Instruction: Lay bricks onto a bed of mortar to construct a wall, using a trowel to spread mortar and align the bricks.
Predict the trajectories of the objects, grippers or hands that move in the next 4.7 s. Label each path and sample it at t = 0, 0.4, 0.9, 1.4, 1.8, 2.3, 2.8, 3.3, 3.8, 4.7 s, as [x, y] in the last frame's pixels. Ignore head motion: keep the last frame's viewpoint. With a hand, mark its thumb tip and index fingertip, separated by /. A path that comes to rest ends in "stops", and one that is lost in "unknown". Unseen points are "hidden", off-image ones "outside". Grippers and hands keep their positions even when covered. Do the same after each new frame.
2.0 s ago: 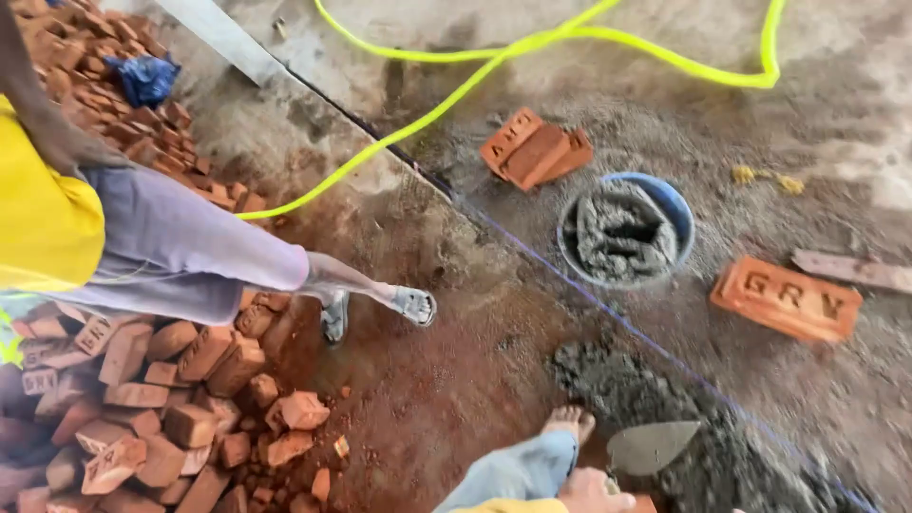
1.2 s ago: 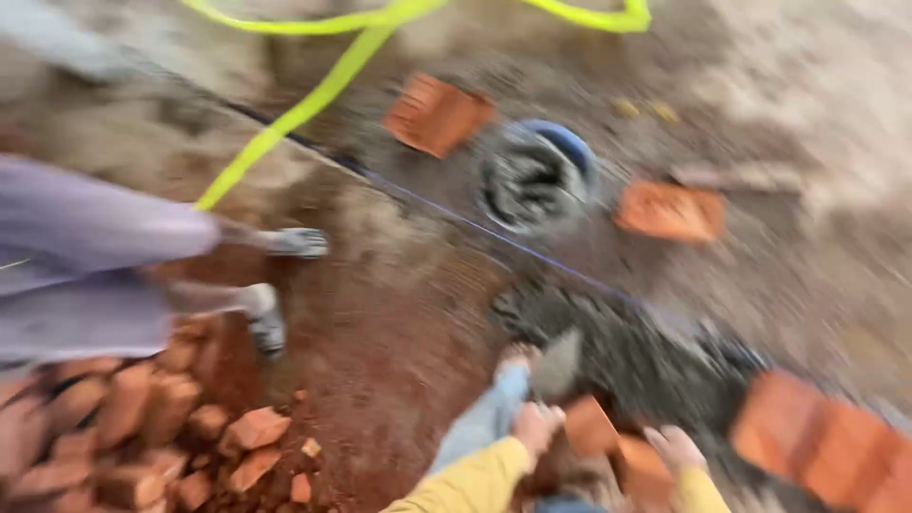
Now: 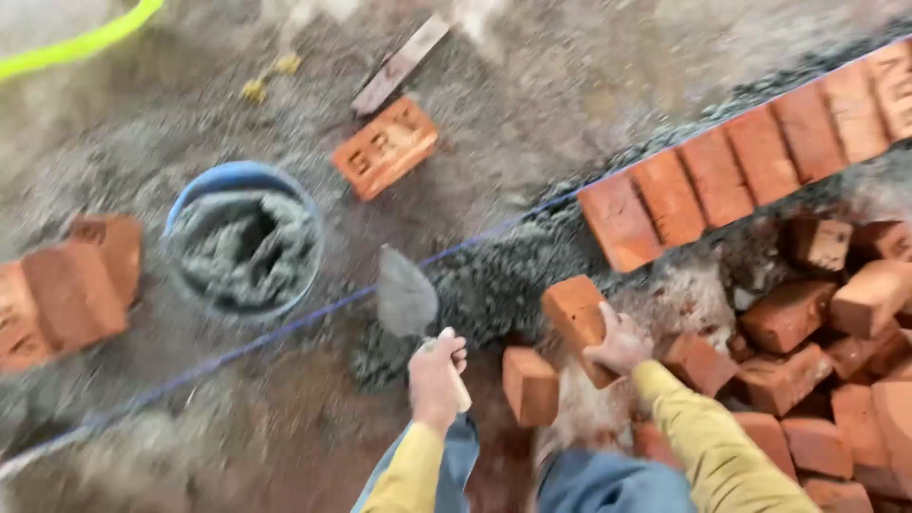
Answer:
steel trowel with wooden handle: [406, 299] [370, 254] [327, 311] [356, 309] [415, 215] [357, 213] [369, 236] [384, 238] [366, 233] [381, 211]
red clay brick: [584, 328] [568, 256] [576, 235] [586, 271] [591, 301] [582, 277] [588, 287] [578, 271] [588, 263] [588, 263]
left hand: [447, 333]/[455, 343] [416, 302]/[431, 314] [372, 329]/[389, 332] [409, 337]/[420, 342] [418, 261]/[402, 244] [376, 253]/[355, 254] [383, 282]/[384, 275] [393, 277]/[381, 272] [377, 273]/[377, 264] [399, 253]/[400, 250]
right hand: [578, 350]/[601, 301] [559, 287]/[583, 246] [560, 256]/[587, 224] [568, 296]/[592, 262] [566, 278]/[567, 253] [562, 284]/[559, 245] [571, 285]/[566, 256] [565, 300]/[589, 247] [621, 230]/[660, 193] [501, 196]/[520, 188]

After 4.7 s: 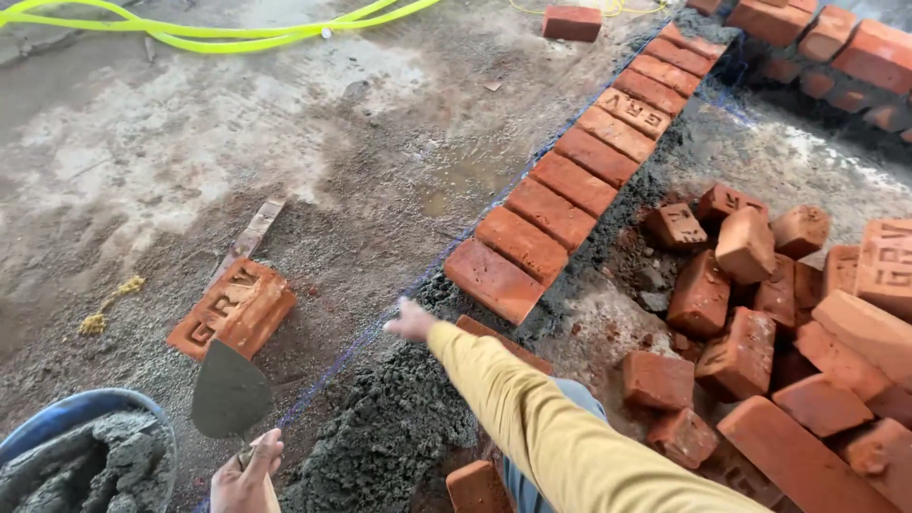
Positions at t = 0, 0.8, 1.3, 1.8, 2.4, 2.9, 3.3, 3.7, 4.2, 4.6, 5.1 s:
steel trowel with wooden handle: [229, 395] [239, 404] [227, 413] [187, 390] [189, 405] [230, 400] [232, 412] [247, 400] [254, 393] [268, 383] [256, 374]
red clay brick: [504, 345] [504, 345] [504, 345] [484, 342] [462, 338] [452, 316] [438, 290] [435, 294] [466, 332] stops
red clay brick: [477, 489] [477, 489] [477, 489] [477, 489] [477, 489] [477, 489] [477, 489] [477, 489] [477, 489] [477, 489] [432, 451]
left hand: [266, 438]/[273, 434] [275, 450]/[281, 445] [263, 446]/[271, 441] [233, 425]/[249, 426] [237, 438]/[245, 441] [265, 436]/[270, 439] [268, 452]/[273, 455] [277, 440]/[281, 444] [281, 439]/[285, 442] [291, 434]/[292, 427] [285, 413]/[290, 421]
right hand: [388, 323]/[406, 308] [402, 333]/[400, 298] [396, 347]/[392, 316] [383, 347]/[375, 325] [462, 353]/[462, 312] [445, 341]/[451, 287] [424, 313]/[433, 266] [422, 315]/[431, 267] [461, 302]/[475, 251] [501, 125]/[522, 80] [437, 500]/[388, 460]

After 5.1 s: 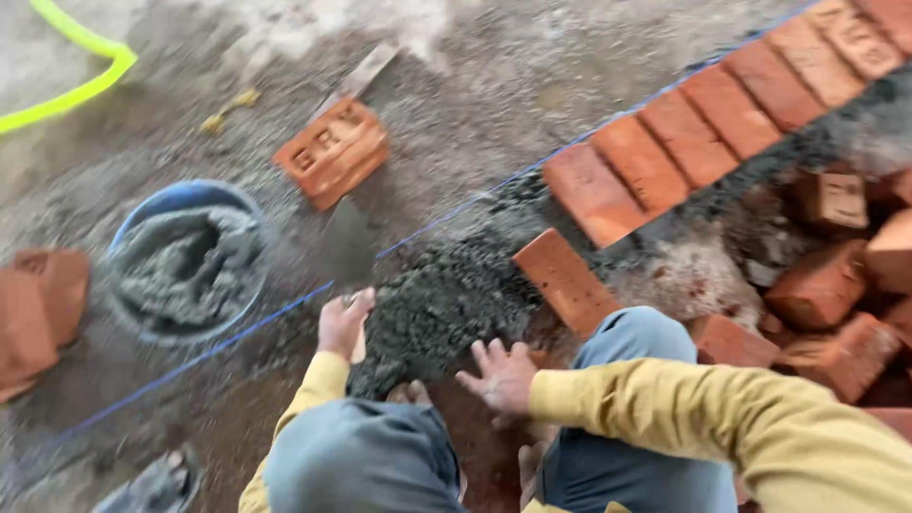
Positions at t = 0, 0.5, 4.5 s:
steel trowel with wooden handle: [346, 248] [316, 254] hidden
red clay brick: [503, 372] [478, 337] [209, 230]
right hand: [499, 430]/[458, 375] [512, 361]/[463, 315] [188, 399]/[240, 373]

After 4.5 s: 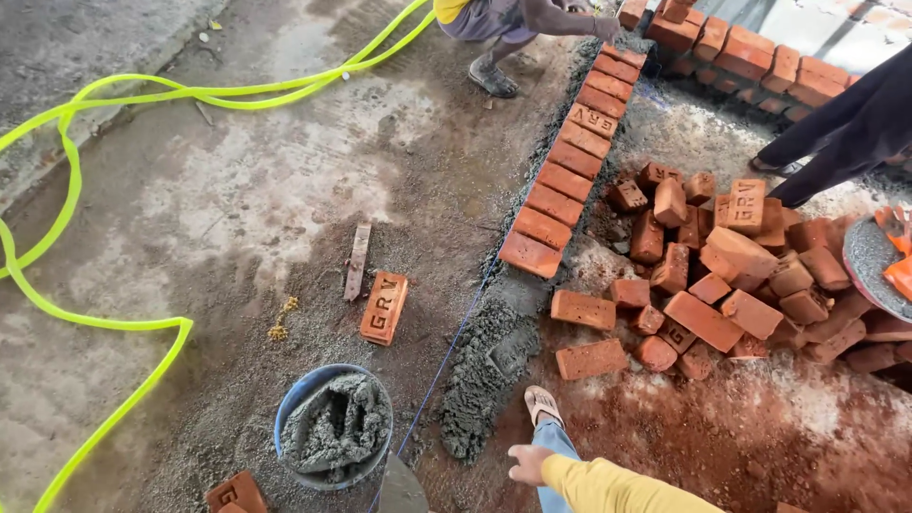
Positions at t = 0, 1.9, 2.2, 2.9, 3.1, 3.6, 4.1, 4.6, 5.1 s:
blue mortar pan: [333, 426] [333, 426] [333, 426] [333, 426] [333, 426] [333, 426] [333, 426] [348, 431] [432, 488]
right hand: [512, 474]/[510, 454] [541, 468]/[540, 449] [539, 463]/[537, 444] [555, 470]/[554, 454] [556, 434]/[555, 421] [509, 385]/[512, 375] [400, 370]/[399, 361] [362, 388]/[367, 385] [454, 403]/[460, 405]

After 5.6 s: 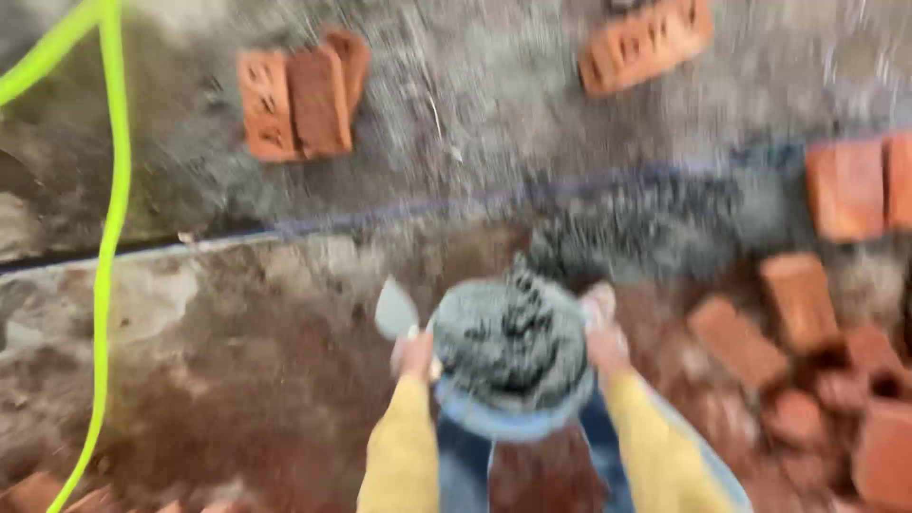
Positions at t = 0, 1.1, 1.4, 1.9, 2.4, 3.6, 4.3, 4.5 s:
steel trowel with wooden handle: [396, 312] [612, 264] [573, 279] [299, 338] [404, 368] [600, 272] [826, 212] [831, 259]
blue mortar pan: [510, 356] [803, 315] [759, 328] [419, 355] [493, 409] [664, 400] [658, 399] [615, 354]
left hand: [431, 328]/[427, 337] [611, 301]/[605, 311] [604, 303]/[601, 313] [334, 351]/[335, 356] [420, 415]/[419, 424] [598, 409]/[592, 401] [576, 406]/[571, 397] [575, 400]/[571, 392]
right hand: [606, 334]/[607, 335] [790, 317]/[789, 323] [810, 310]/[803, 317] [499, 302]/[497, 308] [581, 374]/[582, 371] [633, 308]/[633, 305] [821, 257]/[828, 258] [793, 269]/[786, 274]

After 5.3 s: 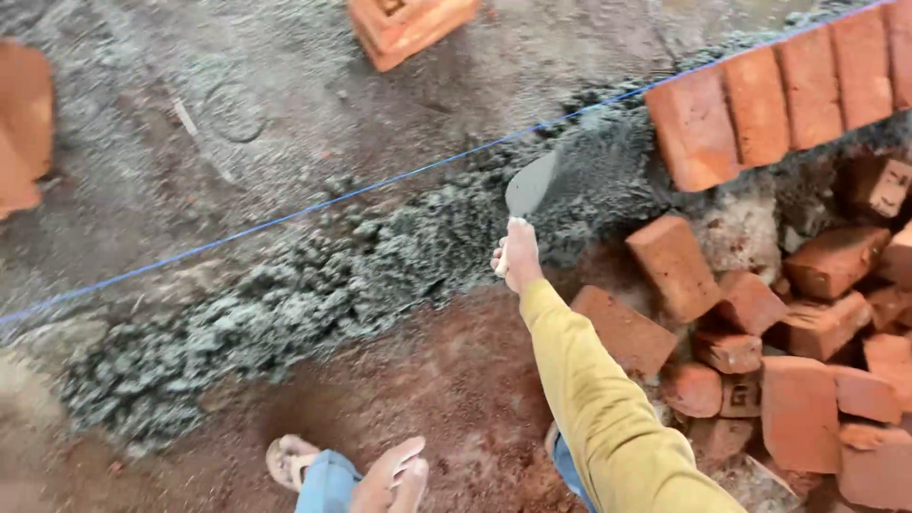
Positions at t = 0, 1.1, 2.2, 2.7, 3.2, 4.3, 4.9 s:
steel trowel with wooden handle: [530, 188] [175, 385] [163, 327] [107, 385] [279, 303] [393, 326] [554, 288]
red clay brick: [674, 266] [674, 266] [674, 266] [674, 266] [674, 266] [674, 266] [579, 214]
left hand: [422, 472]/[419, 443] outside unknown
right hand: [514, 220]/[512, 226] [222, 412]/[228, 399] [182, 373]/[188, 385] [145, 410]/[157, 402] [300, 365]/[300, 352] [506, 338]/[521, 307] [563, 246]/[620, 208]

